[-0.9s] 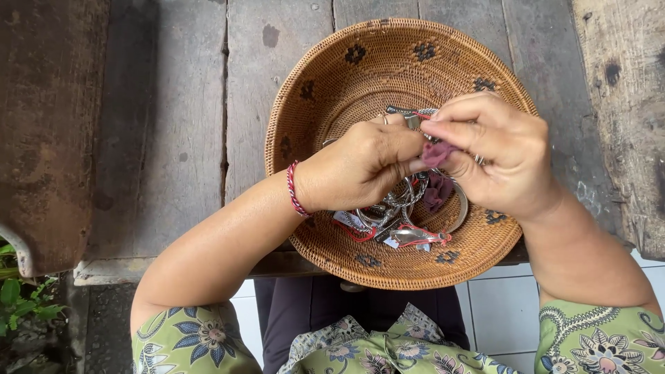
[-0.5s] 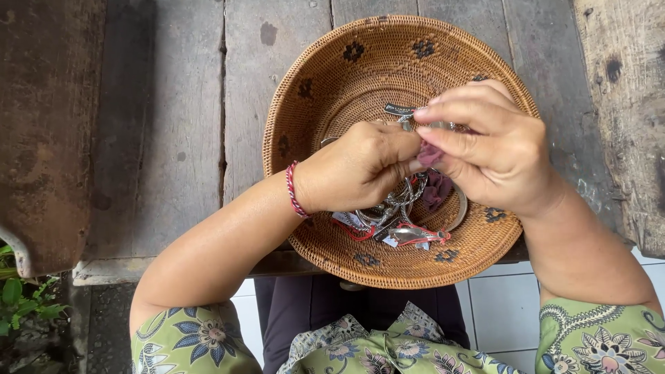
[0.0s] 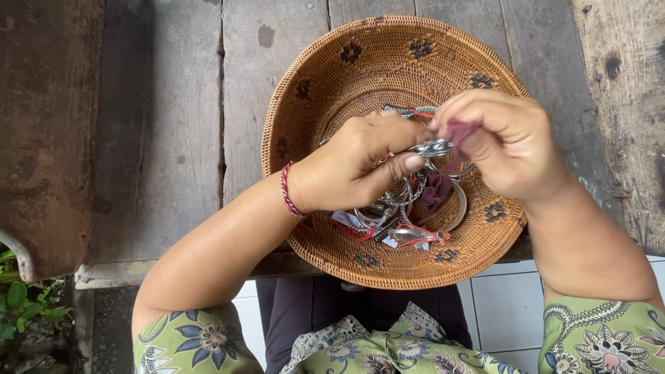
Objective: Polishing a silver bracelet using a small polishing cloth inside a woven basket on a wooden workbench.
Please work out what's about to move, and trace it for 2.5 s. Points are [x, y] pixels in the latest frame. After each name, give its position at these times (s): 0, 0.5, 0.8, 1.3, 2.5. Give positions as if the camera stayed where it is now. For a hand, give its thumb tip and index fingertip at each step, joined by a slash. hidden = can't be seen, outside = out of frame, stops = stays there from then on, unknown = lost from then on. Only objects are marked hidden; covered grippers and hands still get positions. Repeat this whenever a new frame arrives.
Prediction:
silver bracelet: [431, 149] [422, 142] [429, 142] [425, 126] [433, 128]
small purple polishing cloth: [460, 135] [439, 151] [449, 144] [427, 149] [433, 151]
left hand: [420, 163]/[435, 153] [416, 161]/[399, 175] stops
right hand: [455, 136]/[442, 138] [422, 155]/[436, 150] [436, 156]/[441, 145] [420, 151]/[421, 141] [424, 158]/[429, 142]

